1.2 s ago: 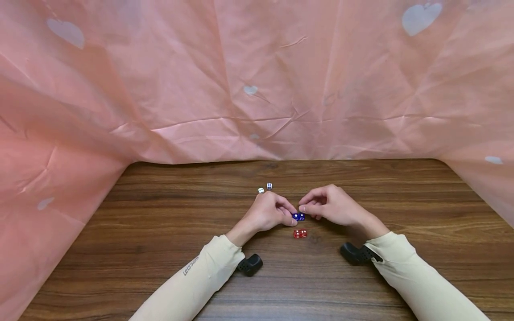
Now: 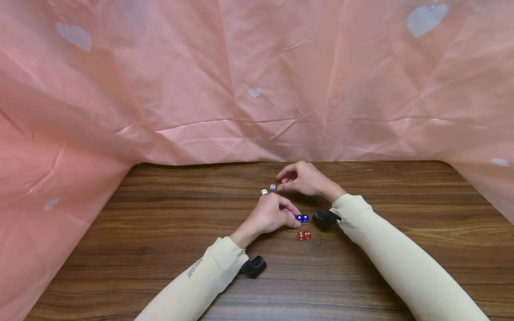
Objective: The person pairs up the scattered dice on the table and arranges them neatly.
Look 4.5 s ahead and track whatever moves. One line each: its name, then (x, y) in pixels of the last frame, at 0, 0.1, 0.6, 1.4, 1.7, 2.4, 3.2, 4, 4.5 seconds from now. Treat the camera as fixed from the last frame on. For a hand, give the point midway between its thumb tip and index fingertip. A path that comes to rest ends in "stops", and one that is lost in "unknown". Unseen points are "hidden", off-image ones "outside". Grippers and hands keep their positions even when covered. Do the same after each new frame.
white die with six blue pips on top: (273, 188) (273, 188) (273, 187) (272, 187) (273, 187) (285, 185) (298, 194) (303, 202) (304, 203)
right hand: (282, 184) (281, 184) (275, 187) (275, 188) (277, 189) (288, 187) (302, 197) (307, 203) (307, 203)

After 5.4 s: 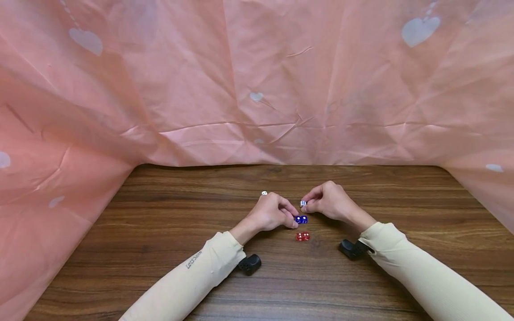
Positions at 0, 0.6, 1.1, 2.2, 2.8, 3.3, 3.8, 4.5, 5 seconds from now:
white die with two pips on top: (264, 193) (264, 193) (264, 193) (265, 194) (265, 194) (266, 193) (280, 195) (294, 204) (297, 204)
left hand: (302, 222) (288, 208) (273, 195) (269, 198) (271, 197) (272, 194) (286, 197) (300, 206) (302, 206)

